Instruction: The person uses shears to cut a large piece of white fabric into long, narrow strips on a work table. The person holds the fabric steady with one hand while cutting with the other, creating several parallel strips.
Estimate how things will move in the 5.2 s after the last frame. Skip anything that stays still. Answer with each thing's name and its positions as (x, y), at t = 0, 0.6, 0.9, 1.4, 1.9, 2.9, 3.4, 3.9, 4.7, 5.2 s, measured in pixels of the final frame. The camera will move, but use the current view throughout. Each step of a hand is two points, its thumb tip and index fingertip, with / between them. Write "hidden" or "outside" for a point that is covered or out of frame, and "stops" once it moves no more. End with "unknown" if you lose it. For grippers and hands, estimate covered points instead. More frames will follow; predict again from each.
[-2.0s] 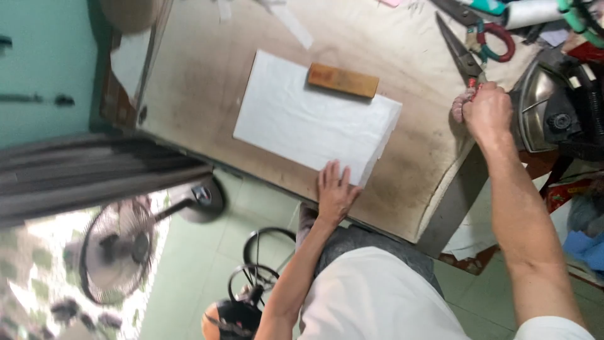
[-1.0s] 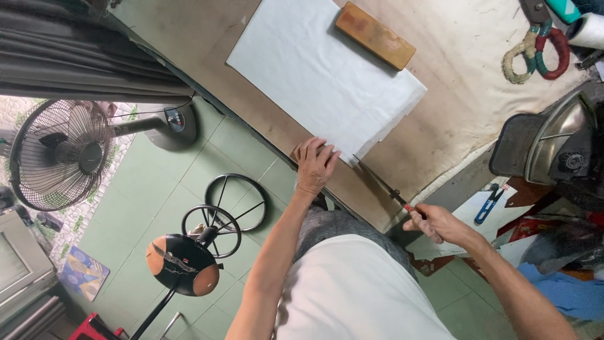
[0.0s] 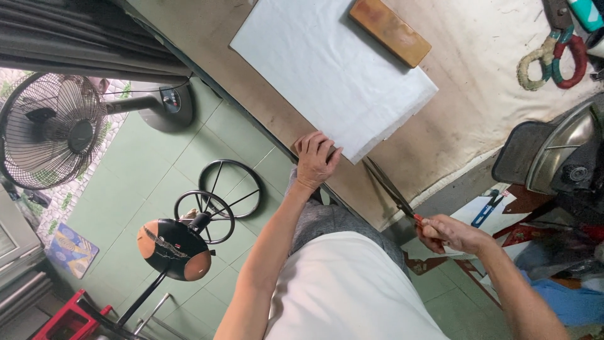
large shears with cloth-wrapped red handles: (405, 207) (394, 190) (394, 190) (393, 188) (394, 188) (393, 188) (387, 182) (381, 176) (375, 169) (365, 162)
left hand: (342, 149)/(332, 144) (341, 149)/(332, 145) (341, 149)/(332, 144) (340, 149)/(332, 144) (341, 150)/(332, 145) (340, 149)/(332, 145) (334, 146)/(332, 145) (335, 146)/(330, 145) (333, 146)/(329, 145) (303, 113)/(298, 108)
right hand: (416, 227)/(432, 250) (402, 215)/(403, 224) (400, 216)/(403, 224) (402, 213)/(405, 222) (402, 210)/(406, 219) (405, 212)/(408, 221) (395, 204)/(398, 213) (387, 197)/(389, 203) (384, 186)/(383, 192) (374, 178)/(375, 191)

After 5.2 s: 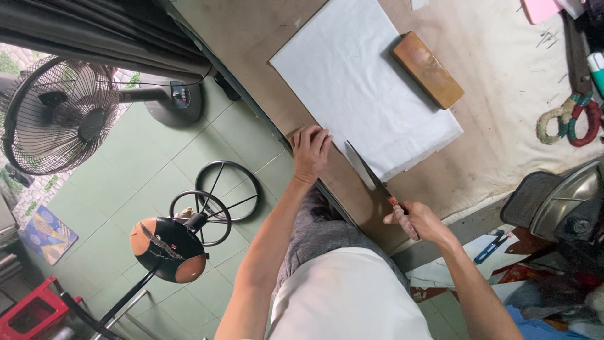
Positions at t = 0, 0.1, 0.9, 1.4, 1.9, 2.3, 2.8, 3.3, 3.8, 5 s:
large shears with cloth-wrapped red handles: (385, 190) (384, 189) (376, 179) (370, 171) (365, 164) (361, 160) (352, 150) (349, 146) (346, 141) (331, 123)
left hand: (332, 136)/(327, 130) (331, 135)/(326, 130) (330, 135)/(325, 131) (329, 136)/(324, 130) (329, 135)/(325, 132) (328, 135)/(324, 131) (328, 135)/(324, 131) (299, 90)/(296, 81) (284, 79)/(281, 71) (276, 70)/(274, 59)
right hand: (393, 207)/(392, 219) (390, 207)/(392, 221) (384, 199)/(383, 205) (376, 190)/(373, 198) (373, 184)/(370, 192) (365, 181)/(366, 191) (352, 174)/(357, 185) (355, 174)/(358, 183) (345, 167)/(353, 176) (337, 144)/(339, 155)

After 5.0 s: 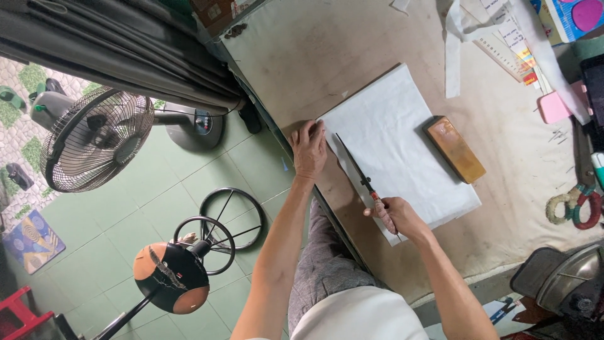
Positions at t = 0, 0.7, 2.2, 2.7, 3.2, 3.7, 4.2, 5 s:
large shears with cloth-wrapped red handles: (367, 183) (361, 173) (353, 164) (365, 191) (440, 303) (434, 279) stops
left hand: (324, 131)/(323, 121) (321, 132)/(321, 121) (318, 133)/(318, 122) (320, 130)/(312, 116) (378, 210)/(380, 206) (395, 237)/(395, 227) (396, 235)/(395, 229) (391, 234)/(394, 229)
right hand: (371, 203)/(371, 213) (365, 195)/(365, 205) (364, 181)/(357, 192) (369, 219)/(377, 231) (451, 326)/(439, 330) (440, 299)/(437, 313) stops

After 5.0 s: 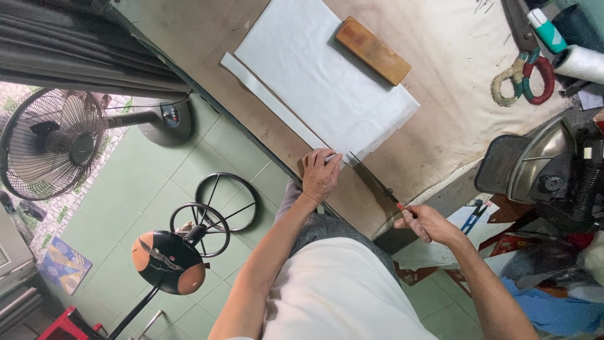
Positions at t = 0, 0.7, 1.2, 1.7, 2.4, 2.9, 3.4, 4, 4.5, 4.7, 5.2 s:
large shears with cloth-wrapped red handles: (391, 195) (393, 199) (392, 195) (394, 196) (393, 193) (392, 192) (388, 189) (384, 185) (380, 180) (378, 177) (373, 172)
right hand: (405, 215)/(403, 229) (406, 219)/(403, 233) (405, 217)/(403, 232) (408, 216)/(405, 232) (399, 214)/(401, 227) (400, 212)/(403, 226) (396, 210)/(400, 224) (394, 206)/(394, 218) (387, 200)/(388, 209) (386, 199)/(386, 208) (383, 193)/(383, 202)

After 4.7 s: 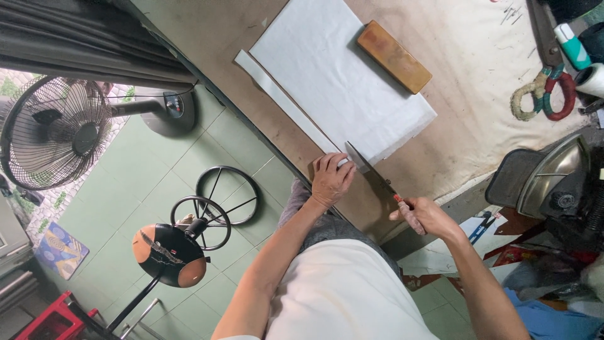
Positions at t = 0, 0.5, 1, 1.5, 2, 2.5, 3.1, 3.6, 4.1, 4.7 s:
large shears with cloth-wrapped red handles: (390, 186) (384, 180) (376, 172) (369, 166) (367, 164) (361, 158) (355, 151) (351, 147) (341, 136) (335, 128)
left hand: (354, 169)/(351, 165) (353, 168)/(351, 164) (354, 169)/(352, 164) (354, 168)/(352, 163) (351, 167)/(350, 161) (310, 115)/(306, 106) (309, 115)/(301, 106) stops
right hand: (397, 209)/(396, 217) (393, 203)/(393, 210) (384, 195)/(385, 203) (380, 186)/(378, 197) (378, 184)/(375, 193) (369, 180)/(367, 189) (365, 172)/(362, 182) (360, 168)/(357, 178) (350, 154)/(352, 170) (342, 151)/(348, 162)

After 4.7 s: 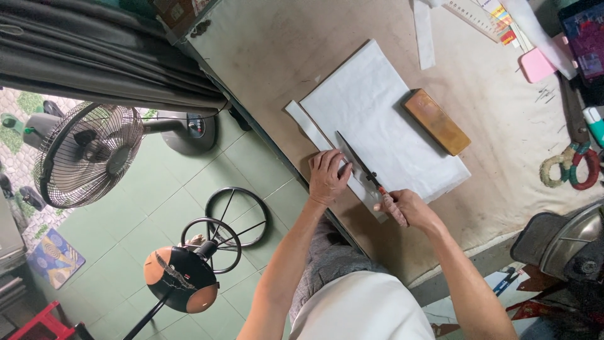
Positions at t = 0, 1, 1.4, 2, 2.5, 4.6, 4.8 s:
large shears with cloth-wrapped red handles: (374, 178) (365, 168) (360, 161) (355, 155) (354, 154) (438, 253) (458, 278)
left hand: (352, 164)/(342, 156) (328, 128)/(328, 122) (309, 107)/(308, 97) (306, 109)/(307, 98) (306, 111)/(307, 98) (305, 116)/(309, 105) (387, 190)/(391, 181)
right hand: (380, 201)/(384, 211) (370, 189)/(368, 201) (365, 185)/(367, 195) (356, 178)/(358, 185) (359, 177)/(358, 184) (446, 282)/(438, 281) (468, 300)/(455, 308)

